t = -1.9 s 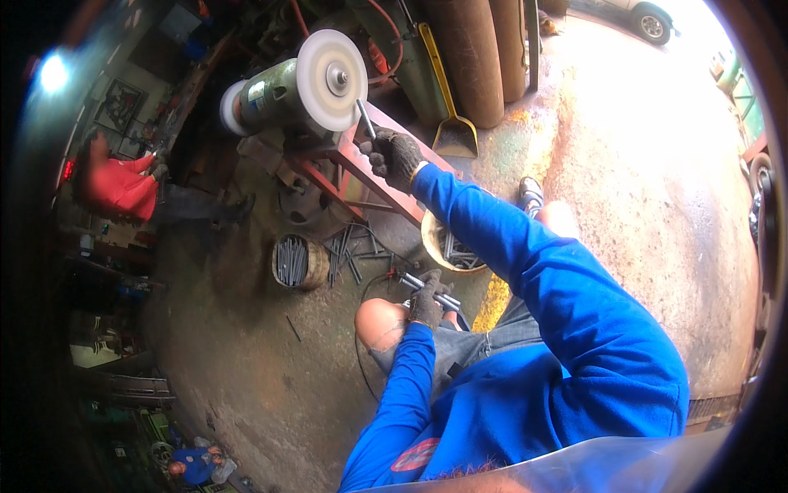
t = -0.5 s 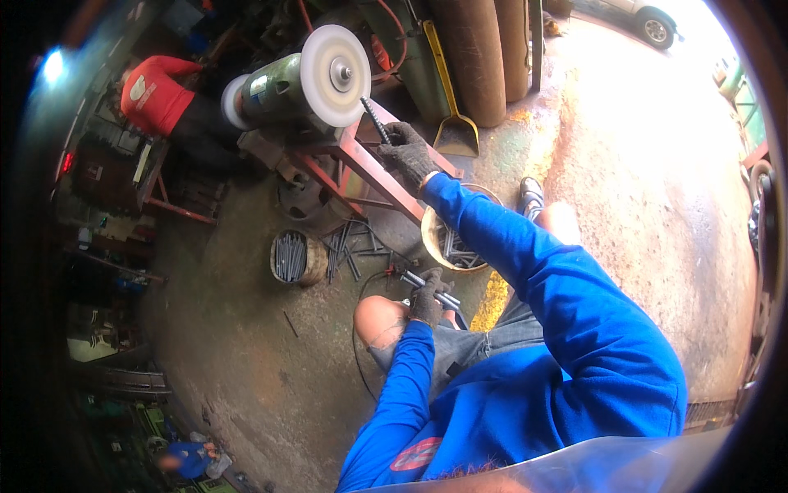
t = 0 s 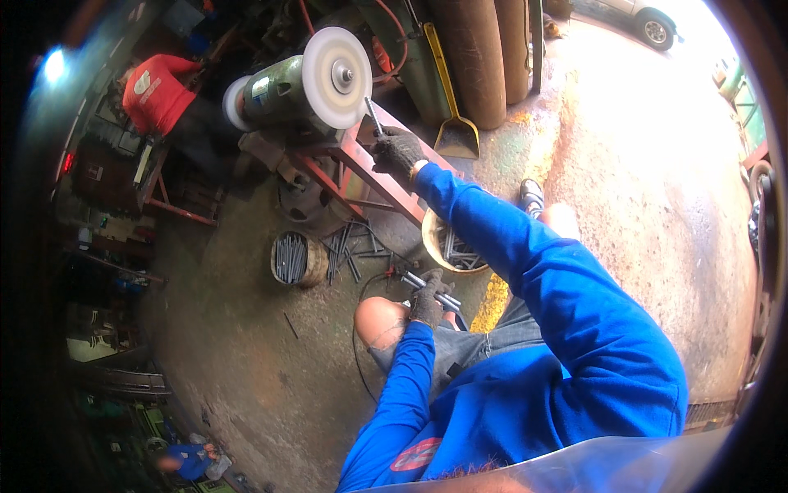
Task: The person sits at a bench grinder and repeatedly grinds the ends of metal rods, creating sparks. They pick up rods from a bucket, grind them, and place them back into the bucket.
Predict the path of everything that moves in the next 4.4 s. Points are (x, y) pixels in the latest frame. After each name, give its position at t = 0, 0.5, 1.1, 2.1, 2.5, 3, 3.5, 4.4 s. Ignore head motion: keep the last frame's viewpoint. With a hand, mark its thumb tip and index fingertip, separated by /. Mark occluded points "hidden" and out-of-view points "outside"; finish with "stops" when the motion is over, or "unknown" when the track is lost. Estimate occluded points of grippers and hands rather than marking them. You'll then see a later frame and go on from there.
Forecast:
short ribbed steel rod: (376, 121) (383, 100) (395, 105) (485, 252) (490, 246) (492, 244) (459, 161) (390, 96)
right hand: (378, 151)/(377, 143) (404, 111)/(397, 105) (407, 120)/(403, 111) (488, 247)/(482, 244) (488, 247)/(480, 249) (491, 244)/(486, 243) (465, 171)/(466, 162) (397, 98)/(397, 92)

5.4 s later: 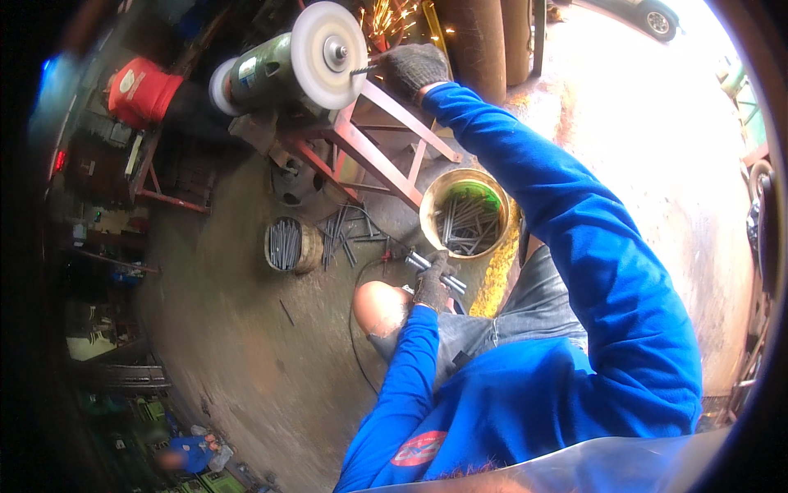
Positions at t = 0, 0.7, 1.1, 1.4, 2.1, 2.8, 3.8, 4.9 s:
short ribbed steel rod: (371, 69) (378, 73) (376, 72) (375, 69) (376, 74) (376, 72) (395, 92) (362, 101)
right hand: (389, 69)/(391, 68) (396, 75)/(392, 73) (397, 73)/(395, 72) (396, 73)/(393, 71) (399, 76)/(392, 74) (399, 75)/(392, 72) (404, 108)/(398, 106) (361, 125)/(363, 126)

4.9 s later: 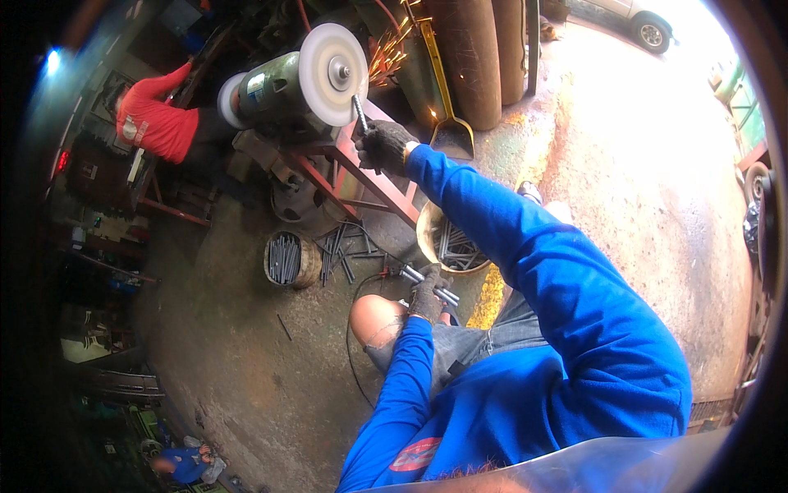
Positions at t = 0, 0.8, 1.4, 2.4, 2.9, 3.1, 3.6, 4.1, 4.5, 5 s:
short ribbed steel rod: (362, 118) (371, 112) (364, 113) (385, 108) (376, 105) (428, 154) (507, 229) (485, 238) hidden hidden
right hand: (361, 141)/(362, 142) (368, 130)/(371, 130) (366, 143)/(366, 141) (398, 123)/(394, 112) (396, 111)/(393, 103) (434, 171)/(431, 164) (495, 241)/(496, 237) (490, 250)/(491, 249) (371, 187)/(371, 189) (493, 254)/(487, 248)

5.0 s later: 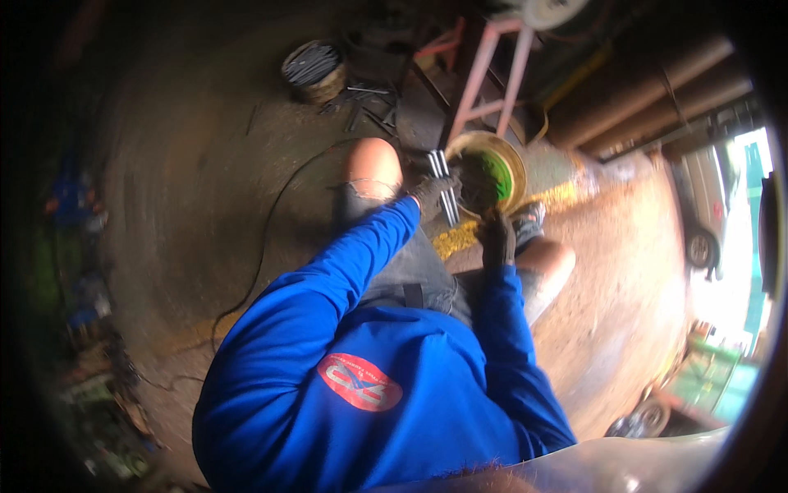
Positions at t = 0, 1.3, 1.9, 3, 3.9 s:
bunch of ribbed steel rods: (445, 187) (441, 182) (438, 172) (426, 173) (415, 159)
short ribbed steel rod: hidden (489, 199) (499, 208) (479, 214) (553, 152)
left hand: (457, 175)/(460, 175) (447, 171)/(452, 166) (442, 162)/(446, 147) (435, 163)/(436, 151) (415, 138)/(429, 143)
right hand: (491, 216)/(489, 207) (478, 212)/(475, 203) (480, 216)/(483, 206) (473, 220)/(471, 218) (544, 160)/(541, 145)

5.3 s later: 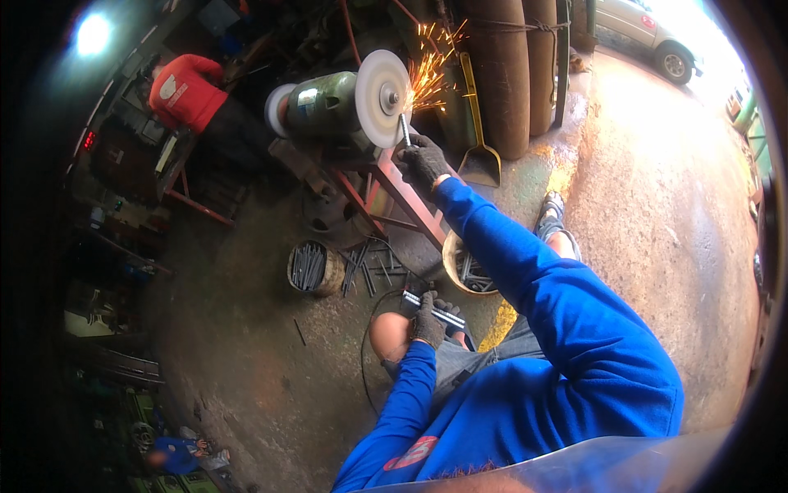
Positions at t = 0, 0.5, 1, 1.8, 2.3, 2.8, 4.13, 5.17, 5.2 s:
right hand: (401, 152)/(402, 143) (408, 150)/(403, 138) (408, 152)/(403, 144) (403, 158)/(400, 151) (408, 156)/(404, 148) (396, 167)/(395, 161) (407, 157)/(404, 153) stops

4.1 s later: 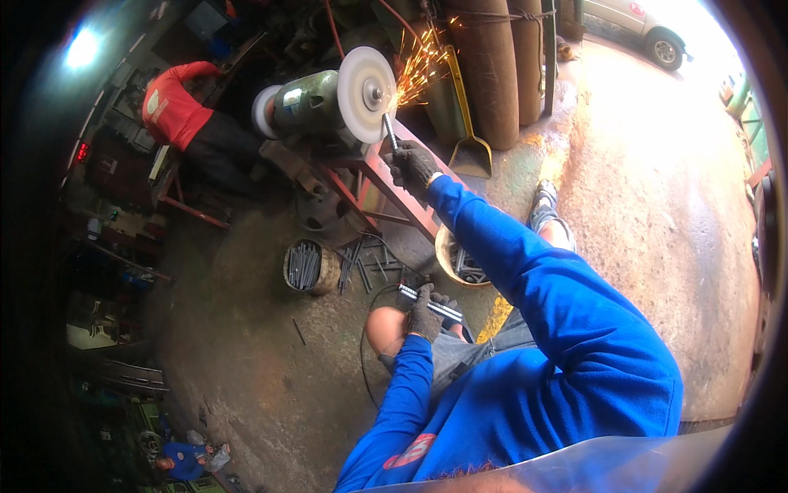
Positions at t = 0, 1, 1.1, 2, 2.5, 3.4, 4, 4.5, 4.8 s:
right hand: (393, 152)/(390, 148) (390, 153)/(393, 145) (391, 152)/(394, 144) (391, 164)/(388, 161) (394, 152)/(393, 147) (392, 156)/(391, 148) (398, 160)/(400, 146) (397, 156)/(391, 153) (388, 163)/(389, 165)

